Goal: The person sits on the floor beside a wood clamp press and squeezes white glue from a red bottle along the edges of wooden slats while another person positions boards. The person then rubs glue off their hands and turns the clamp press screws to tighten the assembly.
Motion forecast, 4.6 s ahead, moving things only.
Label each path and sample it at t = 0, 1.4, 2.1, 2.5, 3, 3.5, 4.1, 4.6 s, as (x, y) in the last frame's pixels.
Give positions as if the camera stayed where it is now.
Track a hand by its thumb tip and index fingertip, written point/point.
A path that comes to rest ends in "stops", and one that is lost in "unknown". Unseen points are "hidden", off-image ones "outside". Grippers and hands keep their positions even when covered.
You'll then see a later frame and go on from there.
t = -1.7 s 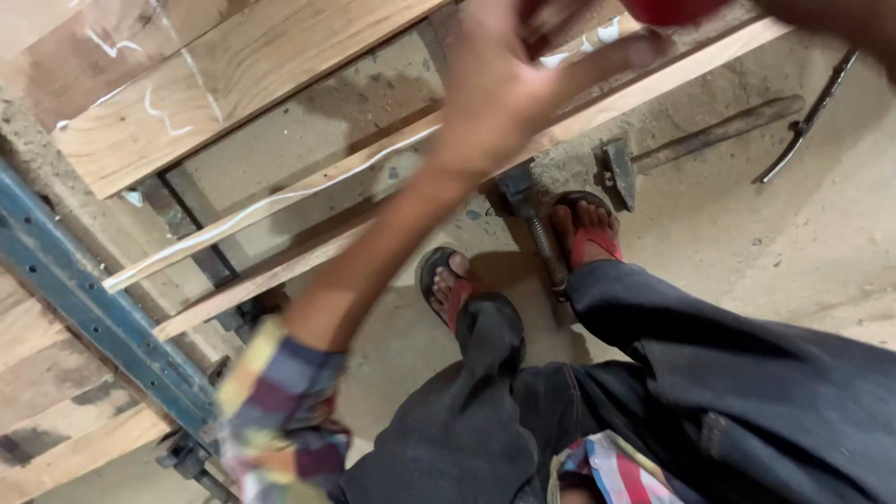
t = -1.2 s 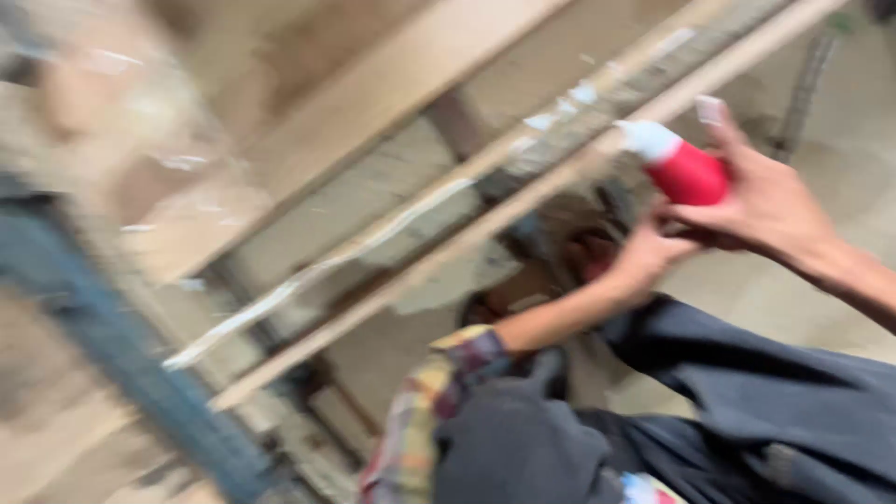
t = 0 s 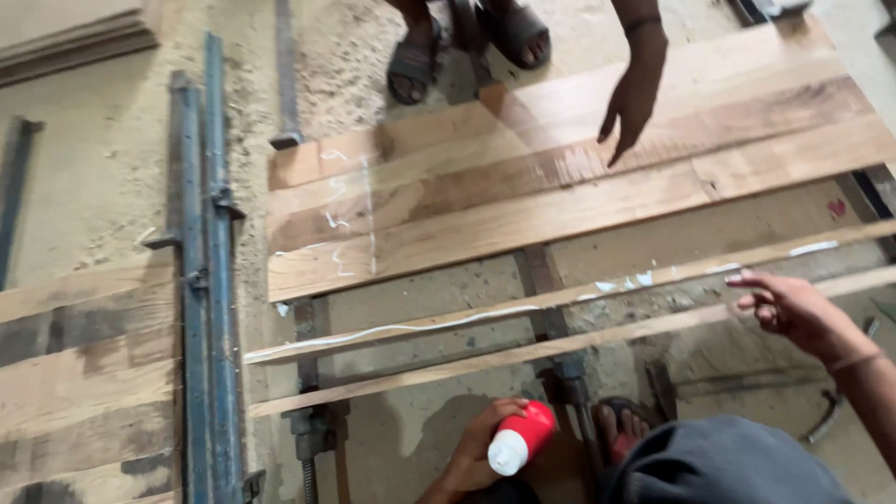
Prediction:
red glue bottle with white cap: (522, 434) (510, 444) (505, 450) (515, 446) (538, 391) (483, 346) (452, 282) (490, 289)
left hand: (524, 447)/(520, 415) (517, 465)/(516, 420) (517, 473)/(513, 424) (529, 470)/(524, 420) (558, 425)/(542, 363) (506, 374)/(481, 326) (484, 301)/(454, 266) (512, 314)/(485, 278)
right hand: (748, 276)/(729, 284) (706, 281)/(690, 306) (704, 330)/(687, 292) (726, 290)/(705, 290) (676, 253)/(666, 277) (540, 244)/(540, 243) (517, 242)/(509, 256) (542, 257)/(518, 237)

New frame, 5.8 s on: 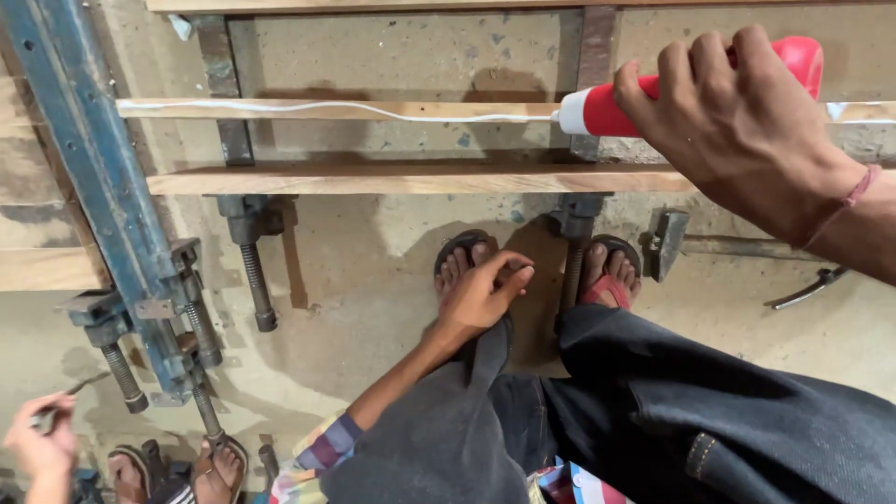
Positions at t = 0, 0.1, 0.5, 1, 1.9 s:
red glue bottle with white cap: (686, 92) (687, 87) (731, 90) (777, 94) outside
left hand: (528, 276)/(527, 265) (519, 273)/(518, 262) (492, 267)/(488, 259) (487, 262)/(485, 258) (498, 268)/(495, 263)
right hand: (696, 93)/(656, 54) (696, 90)/(657, 53) (728, 95)/(697, 52) (773, 97)/(750, 52) outside

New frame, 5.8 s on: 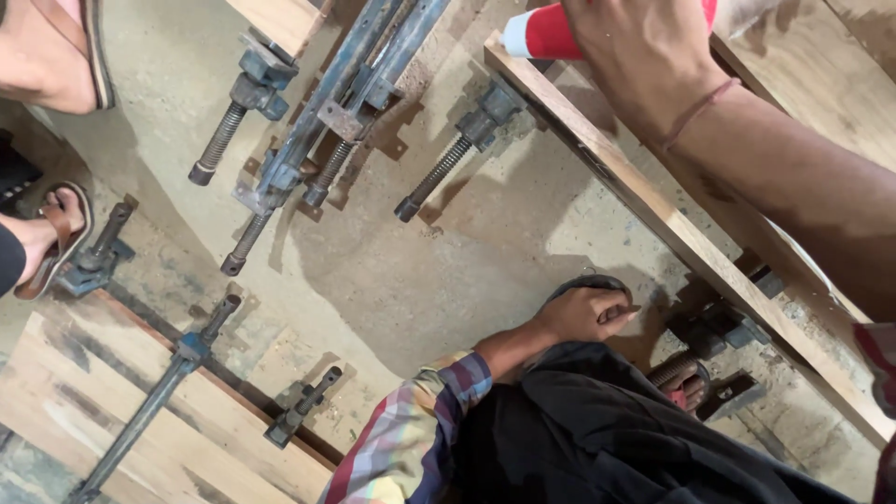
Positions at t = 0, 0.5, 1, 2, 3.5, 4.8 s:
red glue bottle with white cap: hidden (607, 33) (660, 92) (859, 314) outside outside
left hand: (630, 318)/(626, 311) (633, 316)/(629, 309) (632, 310)/(625, 307) (638, 307)/(631, 303) (639, 301)/(626, 312) (626, 296)/(612, 304)

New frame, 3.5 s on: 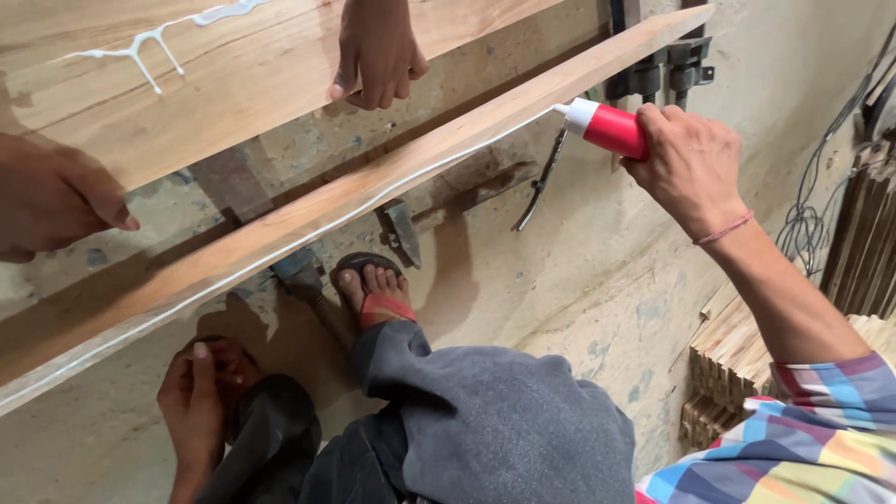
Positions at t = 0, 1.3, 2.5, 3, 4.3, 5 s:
red glue bottle with white cap: (633, 136) (734, 81) (580, 154) stops
left hand: (200, 347)/(223, 347) (191, 356)/(210, 357) (230, 357)/(232, 342) (255, 306)/(249, 290) (191, 254)/(185, 239) (172, 259)/(191, 244)
right hand: (624, 160)/(646, 129) (710, 117)/(751, 92) (621, 162)/(607, 168) (392, 122)/(376, 163) (334, 195)/(344, 177) (339, 171)/(358, 148)

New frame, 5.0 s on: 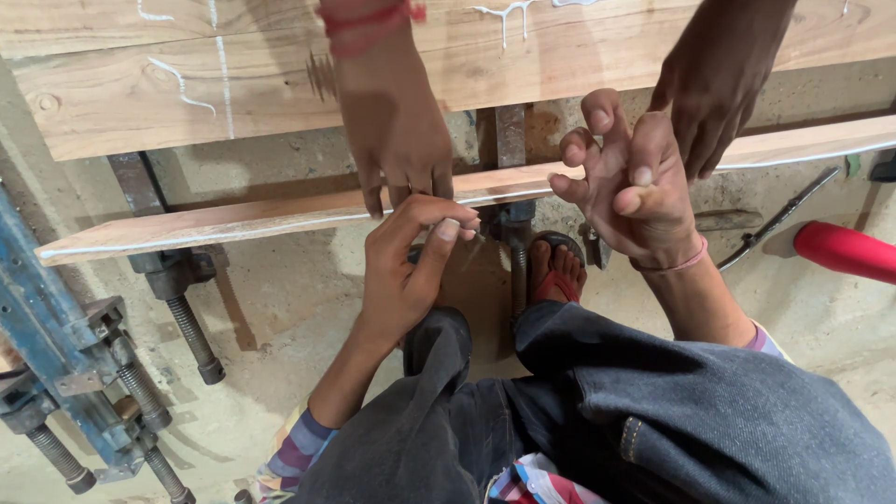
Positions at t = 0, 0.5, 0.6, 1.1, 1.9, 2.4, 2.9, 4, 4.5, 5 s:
left hand: (453, 222)/(466, 215) (455, 226)/(464, 220) (458, 229)/(467, 222) (465, 233)/(466, 221) (469, 235)/(472, 222) (470, 236)/(473, 224) (471, 234)/(474, 221) (472, 236)/(473, 223) (476, 237)/(476, 223) (546, 250)/(545, 183)
right hand: (620, 201)/(637, 186) (608, 198)/(641, 176) (612, 198)/(640, 171) (628, 209)/(626, 186) (668, 133)/(615, 87) (674, 133)/(654, 147) (705, 150)/(647, 126) (622, 143)/(612, 133) (588, 133)/(572, 124) (617, 115)/(499, 112)

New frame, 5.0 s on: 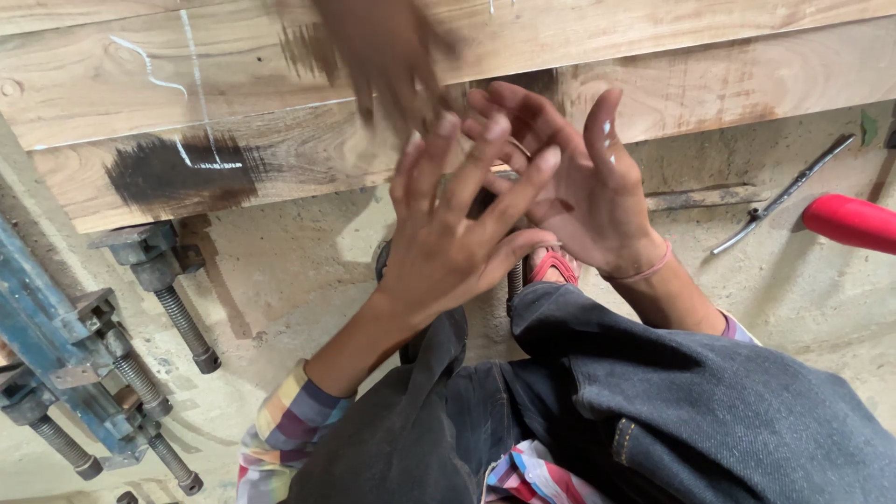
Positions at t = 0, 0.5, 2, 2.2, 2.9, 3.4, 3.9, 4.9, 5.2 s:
left hand: (547, 239)/(545, 168) (533, 212)/(555, 148) (570, 237)/(578, 152) (573, 234)/(562, 159) (578, 235)/(575, 165) (589, 260)/(581, 179) (584, 245)/(567, 162) (599, 252)/(592, 173) (610, 267)/(589, 173)
right hand: (623, 93)/(494, 91) (565, 125)/(478, 95) (638, 103)/(492, 66) (630, 123)/(502, 53) (598, 115)/(493, 58) (618, 107)/(497, 59) (600, 126)/(505, 63) (656, 86)/(527, 42) (641, 112)/(528, 43)

